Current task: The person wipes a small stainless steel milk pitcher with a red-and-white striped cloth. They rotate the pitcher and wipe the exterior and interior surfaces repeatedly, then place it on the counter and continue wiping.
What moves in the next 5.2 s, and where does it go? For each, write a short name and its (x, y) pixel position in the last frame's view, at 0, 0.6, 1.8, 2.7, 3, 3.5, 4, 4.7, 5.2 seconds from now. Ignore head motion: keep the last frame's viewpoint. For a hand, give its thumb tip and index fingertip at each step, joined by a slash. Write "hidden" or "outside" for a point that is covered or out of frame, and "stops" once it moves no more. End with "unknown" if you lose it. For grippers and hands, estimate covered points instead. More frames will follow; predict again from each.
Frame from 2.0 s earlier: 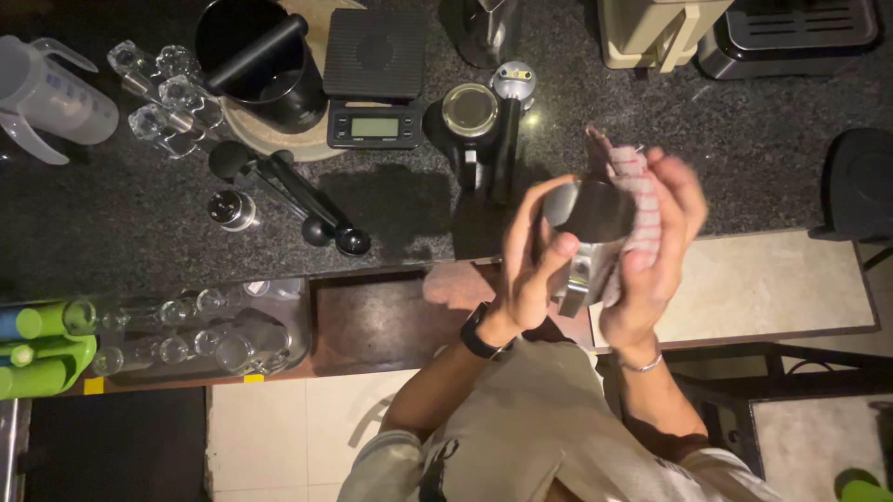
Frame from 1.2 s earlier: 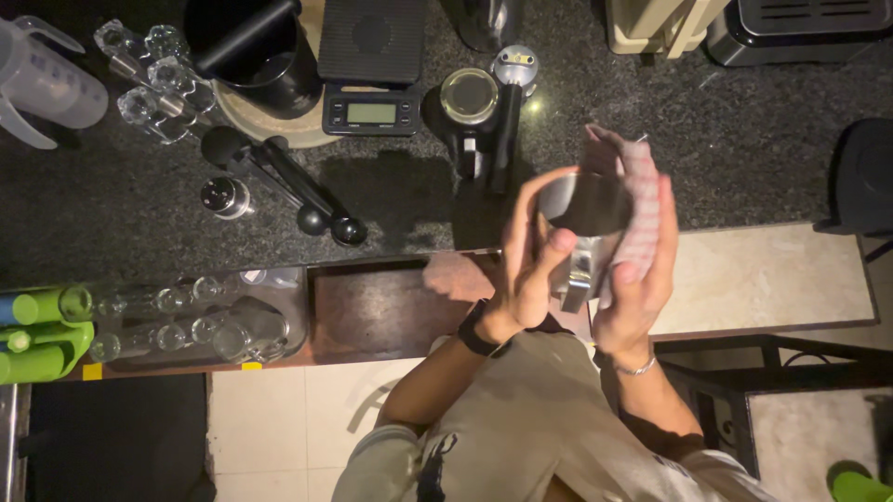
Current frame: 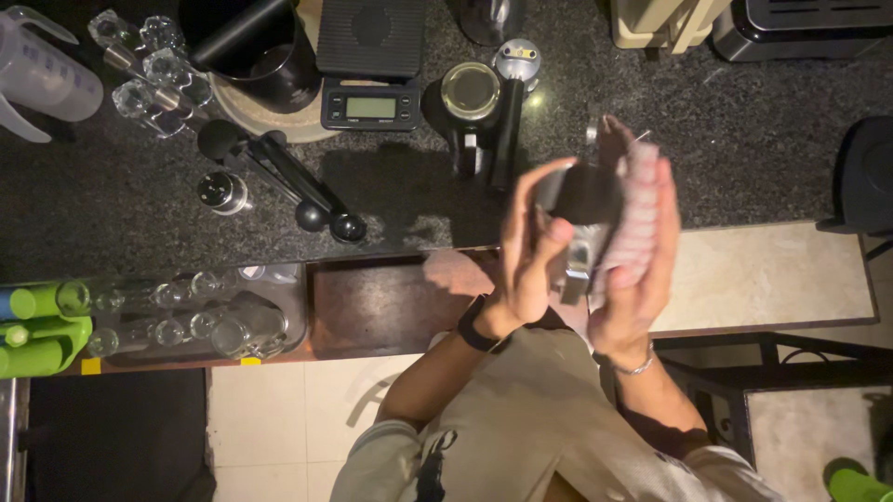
stainless steel pitcher: (578, 223) (573, 228) (567, 220) (571, 229) (590, 239) (570, 242) (566, 245) (565, 255) (572, 257)
red-and-white striped cloth: (632, 205) (624, 206) (615, 206) (628, 219) (614, 165) (641, 177) stops
left hand: (562, 228)/(563, 172) (563, 233)/(558, 171) (558, 216)/(552, 165) (553, 258)/(550, 177) (560, 256)/(571, 175) (524, 271)/(556, 174) (507, 244)/(554, 179) (510, 239)/(567, 186) (525, 245)/(570, 187)
right hand: (621, 269)/(664, 180) (611, 270)/(654, 178) (615, 265)/(645, 185) (627, 265)/(633, 191) (643, 213)/(636, 158) (656, 183)/(639, 155) (638, 190)/(617, 169) (669, 184)/(650, 164) (653, 190)/(640, 160)

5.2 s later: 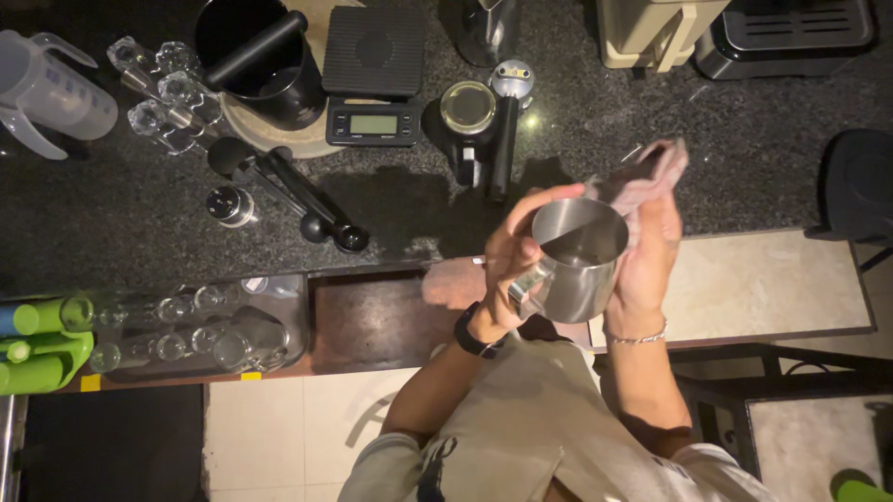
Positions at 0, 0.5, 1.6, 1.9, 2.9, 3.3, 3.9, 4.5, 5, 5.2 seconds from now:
stainless steel pitcher: (576, 258) (574, 256) (582, 257) (585, 260) (538, 231) (551, 239) (571, 238) (567, 246) (558, 257) (597, 243)
red-and-white striped cloth: (645, 184) (636, 193) (642, 185) (644, 184) (581, 230) (592, 220) (611, 211) (613, 244) (605, 278) (677, 246)
left hand: (531, 246)/(572, 193) (526, 251)/(566, 191) (545, 246)/(579, 195) (545, 250)/(581, 198) (507, 234)/(536, 180) (536, 227)/(548, 188) (565, 229)/(564, 189) (562, 240)/(544, 194) (522, 244)/(531, 213) (564, 260)/(558, 216)
right hand: (651, 196)/(638, 168) (627, 205)/(624, 172) (645, 200)/(652, 162) (662, 177)/(639, 161) (579, 293)/(587, 216) (606, 274)/(601, 204) (618, 264)/(628, 192) (605, 306)/(623, 238) (602, 333)/(619, 269) (681, 303)/(697, 225)

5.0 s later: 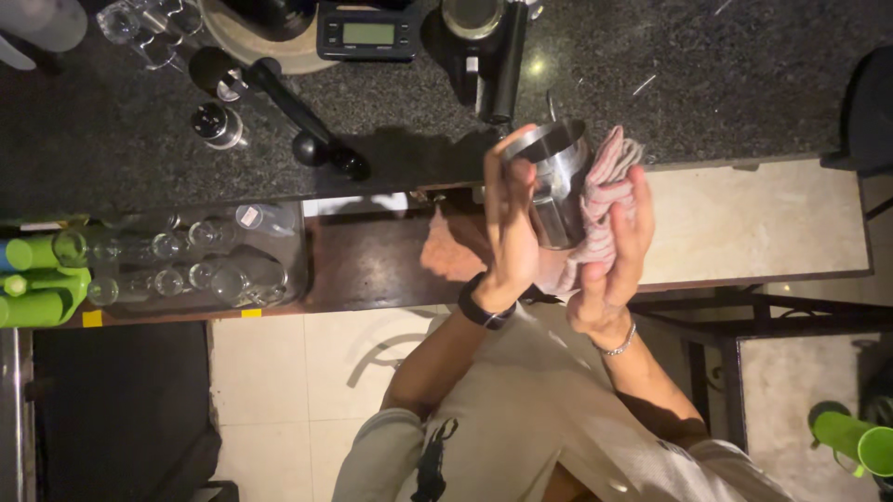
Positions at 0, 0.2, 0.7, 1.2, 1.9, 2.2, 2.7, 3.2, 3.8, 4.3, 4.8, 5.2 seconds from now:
stainless steel pitcher: (555, 184) (599, 170) (665, 161) (678, 164) (699, 199) (708, 198) (715, 164) (680, 122) (715, 129) (707, 138) (711, 155) (750, 189)
red-and-white striped cloth: (604, 202) (687, 165) (776, 150) (791, 158) (816, 178) (812, 189) (822, 145) (775, 141) (790, 97) (789, 137) (772, 141) (794, 121)
left hand: (517, 168)/(529, 136) (562, 188)/(559, 141) (648, 208)/(628, 118) (677, 217)/(637, 136) (695, 256)/(660, 159) (708, 252)/(675, 156) (711, 219)/(653, 114) (677, 167)/(629, 73) (708, 187)/(673, 86) (712, 192)/(656, 91) (707, 207)/(689, 104) (733, 244)/(733, 131)
right hand: (596, 261)/(620, 192) (685, 227)/(712, 142) (777, 216)/(791, 119) (797, 218)/(794, 140) (833, 220)/(807, 142) (829, 228)/(818, 155) (839, 178)/(821, 100) (769, 183)/(786, 118) (790, 165)/(794, 86) (782, 194)/(792, 102) (803, 192)/(767, 116) outside/(855, 34)

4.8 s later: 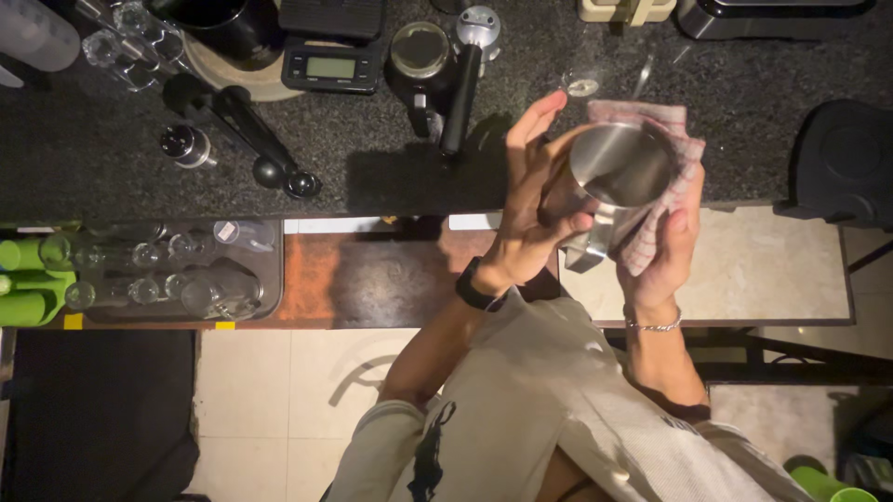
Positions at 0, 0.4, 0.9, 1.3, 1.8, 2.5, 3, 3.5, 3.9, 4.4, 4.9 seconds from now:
stainless steel pitcher: (611, 179) (637, 209) (599, 152) (631, 184) (640, 183) (673, 167) (626, 166) (666, 164) (664, 166) (649, 190) (664, 179)
red-and-white striped cloth: (670, 167) (670, 148) (599, 84) (607, 113) (622, 115) (623, 126) (583, 126) (612, 156) (596, 174) (597, 169) (608, 172)
left hand: (599, 225)/(589, 131) (623, 260)/(622, 156) (604, 205)/(555, 121) (577, 174)/(554, 101) (555, 177)/(587, 132) (595, 195)/(592, 130) (575, 188)/(552, 114) (615, 213)/(596, 133) (587, 202)/(586, 136) (609, 214)/(595, 138) (607, 220)/(594, 146)
right hand: (692, 214)/(670, 145) (754, 158)/(723, 72) (601, 259)/(674, 144) (567, 218)/(651, 148) (571, 211)/(670, 132) (591, 200)/(709, 128) (706, 190)/(648, 108) (717, 186)/(687, 117) (705, 193)/(680, 121) (695, 213)/(673, 141) (716, 208)/(677, 139)

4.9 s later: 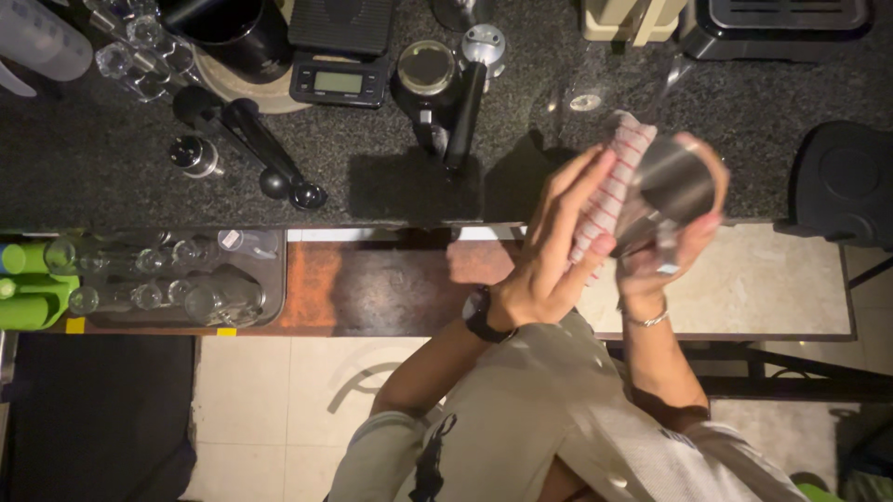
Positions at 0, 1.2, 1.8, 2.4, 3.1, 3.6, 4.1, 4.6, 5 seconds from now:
stainless steel pitcher: (666, 195) (660, 190) (658, 201) (679, 189) (660, 197) (629, 184) (652, 171) (627, 180) (632, 187)
red-and-white striped cloth: (611, 188) (602, 188) (614, 190) (630, 196) (629, 185) (599, 166) (582, 188) (563, 167) (561, 184)
left hand: (610, 235)/(597, 163) (601, 229)/(591, 158) (611, 232)/(606, 165) (615, 239)/(621, 175) (606, 231)/(620, 169) (579, 214)/(586, 152) (581, 232)/(561, 159) (571, 216)/(552, 143) (566, 217)/(549, 152)
right hand: (717, 225)/(678, 157) (708, 217)/(662, 150) (705, 232)/(664, 155) (729, 225)/(693, 145) (725, 215)/(678, 164) (674, 208)/(649, 122) (683, 188)/(656, 128) (663, 199)/(655, 137) (657, 210)/(660, 135)

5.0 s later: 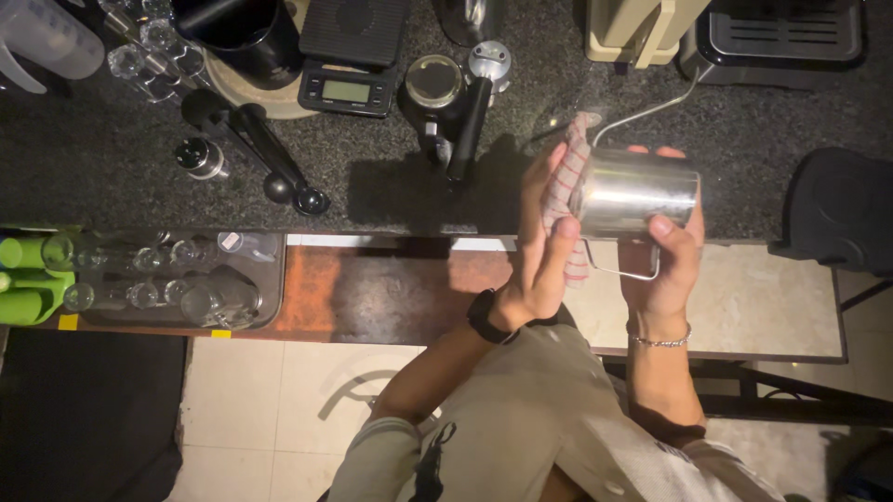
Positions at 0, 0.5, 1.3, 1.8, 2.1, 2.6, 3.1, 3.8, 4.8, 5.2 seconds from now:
stainless steel pitcher: (638, 197) (666, 182) (674, 181) (687, 173) (646, 189) (635, 195) (667, 233) (679, 238) (691, 224) (687, 230)
red-and-white striped cloth: (568, 191) (584, 209) (587, 215) (594, 231) (584, 193) (559, 211) (609, 228) (635, 226) (645, 231) (646, 234)
left hand: (572, 223)/(557, 160) (588, 238)/(571, 163) (596, 245)/(579, 165) (609, 248)/(590, 177) (604, 233)/(578, 167) (588, 227)/(552, 167) (598, 242)/(607, 183) (631, 251)/(641, 185) (642, 258)/(647, 194) (642, 266)/(653, 201)
right hand: (662, 219)/(667, 146) (689, 208)/(697, 150) (697, 207)/(700, 148) (713, 196)/(724, 128) (671, 201)/(681, 139) (689, 226)/(690, 157) (710, 261)/(685, 172) (738, 266)/(697, 192) (749, 237)/(697, 176) (747, 246)/(692, 185)

